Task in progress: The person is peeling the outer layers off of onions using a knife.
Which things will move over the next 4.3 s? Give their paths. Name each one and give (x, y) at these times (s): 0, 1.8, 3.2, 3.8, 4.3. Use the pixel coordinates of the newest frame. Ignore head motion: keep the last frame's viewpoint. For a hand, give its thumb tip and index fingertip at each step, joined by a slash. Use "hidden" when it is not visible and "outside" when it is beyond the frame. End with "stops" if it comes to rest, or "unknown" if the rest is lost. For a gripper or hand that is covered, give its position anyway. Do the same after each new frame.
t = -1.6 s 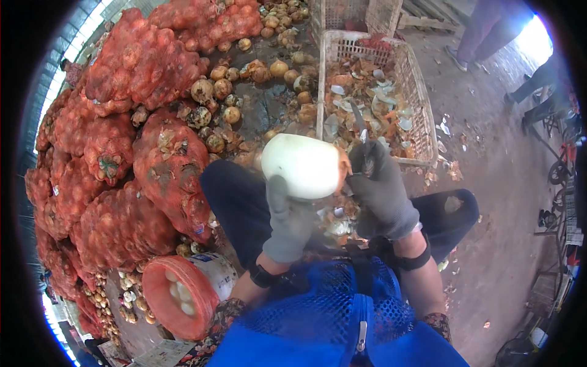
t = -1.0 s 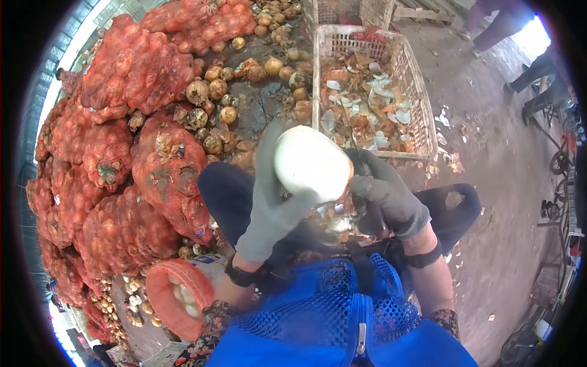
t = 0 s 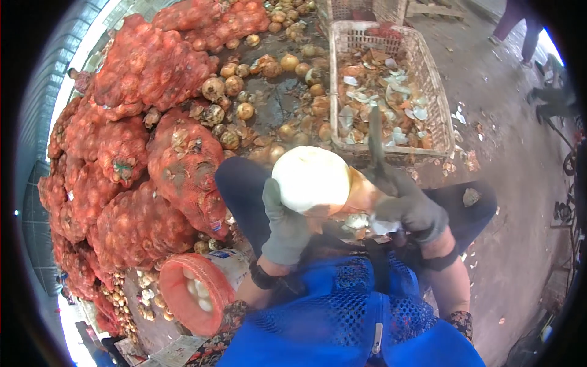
large white peeled onion: (311, 180) (334, 186) (341, 202) (325, 187) (312, 185)
curved knife: (376, 147) (355, 192) (365, 176) (391, 210) (387, 145)
left hand: (268, 192)/(298, 154) (315, 198)/(337, 176) (309, 201)/(338, 172) (283, 177)/(329, 166) (296, 186)/(327, 170)
right hand: (378, 206)/(364, 169) (361, 211)/(371, 191) (371, 214)/(383, 179) (404, 203)/(406, 180) (388, 168)/(406, 150)

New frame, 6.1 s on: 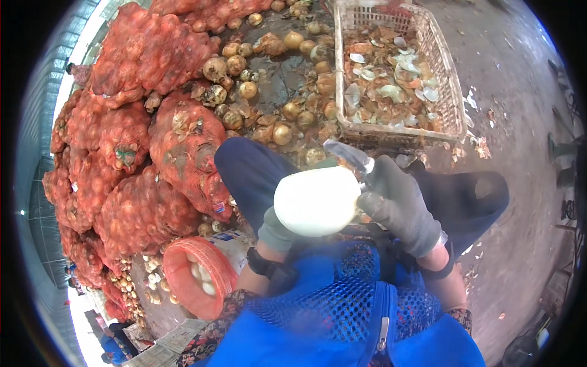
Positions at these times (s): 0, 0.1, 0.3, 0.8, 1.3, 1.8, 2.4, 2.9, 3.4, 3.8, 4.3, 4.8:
large white peeled onion: (316, 201) (316, 203) (322, 200) (307, 182) (303, 181) (258, 171) (224, 181) (254, 156) (296, 157) (309, 149) (294, 153) (328, 124)
curved knife: (352, 156) (356, 154) (355, 179) (399, 141) (379, 205) (446, 120) (327, 174) (373, 178) (338, 157) (360, 161) (339, 169) (373, 113)
left hand: (293, 184)/(331, 170) (289, 182)/(331, 171) (282, 201)/(335, 171) (286, 185)/(319, 170) (287, 195)/(315, 169) (210, 196)/(261, 156) (199, 219)/(236, 162) (195, 186)/(247, 135) (221, 165)/(297, 120) (250, 152)/(301, 120) (248, 149)/(300, 124) (275, 128)/(325, 100)
right hand: (355, 198)/(368, 181) (357, 196)/(370, 181) (354, 205)/(359, 197) (365, 184)/(360, 145) (396, 200)/(392, 189) (433, 142)/(428, 116) (329, 240)/(313, 214) (385, 186)/(377, 167) (412, 112)/(382, 89) (416, 151)/(410, 131) (399, 168)/(381, 141) (407, 160)/(407, 128)

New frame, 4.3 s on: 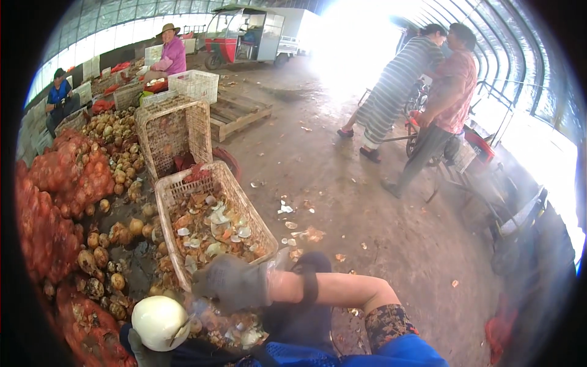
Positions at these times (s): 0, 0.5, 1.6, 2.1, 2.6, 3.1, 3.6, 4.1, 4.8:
large white peeled onion: (160, 322) (167, 298) hidden (141, 308) (161, 306) (171, 310) (168, 307) (137, 327) hidden
curved knife: (186, 321) (186, 282) (191, 290) (179, 269) (187, 281) (204, 286) (212, 298) (232, 228) (199, 262)
left hand: (135, 326)/(156, 304) (142, 310)/(161, 284) unknown
right hand: (218, 303)/(199, 295) (217, 297)/(208, 280) (199, 254)/(181, 249) (196, 273)/(188, 265) (206, 296)/(207, 286) (219, 303)/(221, 291) (233, 304)/(224, 290) (238, 254)/(237, 253) (209, 285)/(211, 287)

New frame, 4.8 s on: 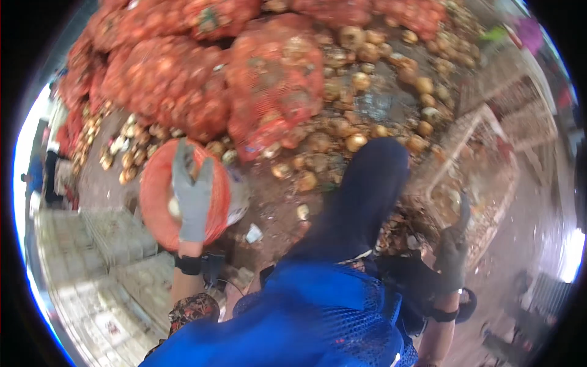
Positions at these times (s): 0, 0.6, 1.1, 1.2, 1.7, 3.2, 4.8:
curved knife: (463, 213) (466, 204) (467, 203) (464, 200) (471, 180) (420, 231) hidden
medium yellow onion: (356, 142) (356, 142) (353, 135) (355, 133) (440, 84) (396, 162) (475, 205)
left hand: (206, 165)/(182, 149) (309, 163)/(310, 150) (348, 148)/(355, 137) (357, 139)/(356, 130) (427, 48)/(444, 76) (365, 120)/(394, 122) (457, 207)/(473, 191)
right hand: (441, 227)/(439, 229) (447, 210)/(453, 209) (445, 212)/(451, 209) (444, 209)/(450, 206) (450, 194)/(456, 188) (404, 246)/(399, 239) (446, 271)/(429, 278)

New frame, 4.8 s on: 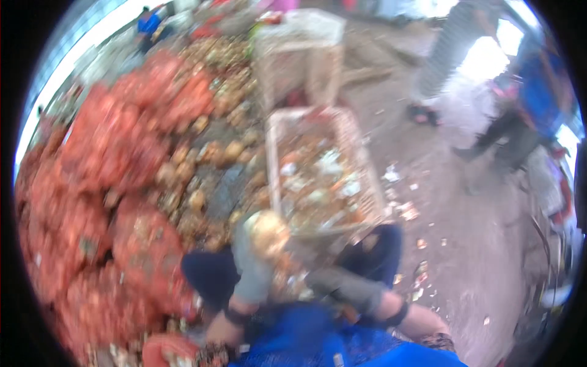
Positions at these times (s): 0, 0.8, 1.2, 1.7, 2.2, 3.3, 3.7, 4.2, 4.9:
curved knife: hidden (308, 249) (310, 252) hidden hidden (303, 251) (309, 254) (296, 249) (296, 248)
medium yellow onion: (268, 233) (279, 229) (280, 254) (280, 254) (297, 256) (278, 243) (279, 241) (277, 243) (273, 236)
left hand: (275, 236)/(269, 217) (268, 231)/(262, 214) (261, 249)/(277, 242) (302, 234)/(292, 214) (276, 239)/(267, 224) (275, 233)/(272, 239) (276, 230)/(270, 237) (273, 231)/(268, 237) (270, 231)/(270, 228)
right hand: (311, 281)/(309, 295) (309, 264)/(307, 254) (298, 273)/(307, 245) (265, 305)/(259, 282) (307, 239)/(288, 243) (308, 267)/(309, 252) (312, 267)/(312, 253) (302, 263)/(303, 252) (305, 258)/(305, 250)

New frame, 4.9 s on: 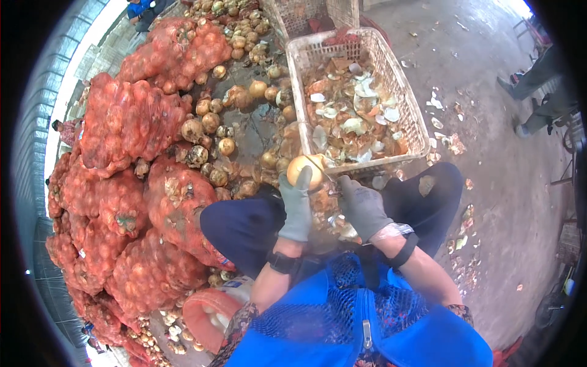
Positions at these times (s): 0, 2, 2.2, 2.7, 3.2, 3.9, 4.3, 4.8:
curved knife: (334, 184) (341, 185) (329, 175) (320, 199) (327, 175) (325, 205) (341, 240) (328, 165)
medium yellow onion: (305, 172) (279, 179) (291, 178) (268, 171) (317, 207) (320, 210) (285, 191) (300, 196)
left hand: (300, 167)/(303, 163) (277, 198)/(268, 150) (305, 198)/(279, 153) (231, 178)/(263, 148) (280, 194)/(313, 179) (325, 218)/(334, 192) (247, 183)/(289, 171) (265, 190)/(297, 173)
right hand: (344, 197)/(344, 187) (357, 223)/(357, 220) (344, 218)/(344, 210) (340, 222)/(339, 207) (342, 210)/(352, 184) (337, 223)/(360, 200) (347, 239)/(367, 210) (339, 194)/(355, 168)

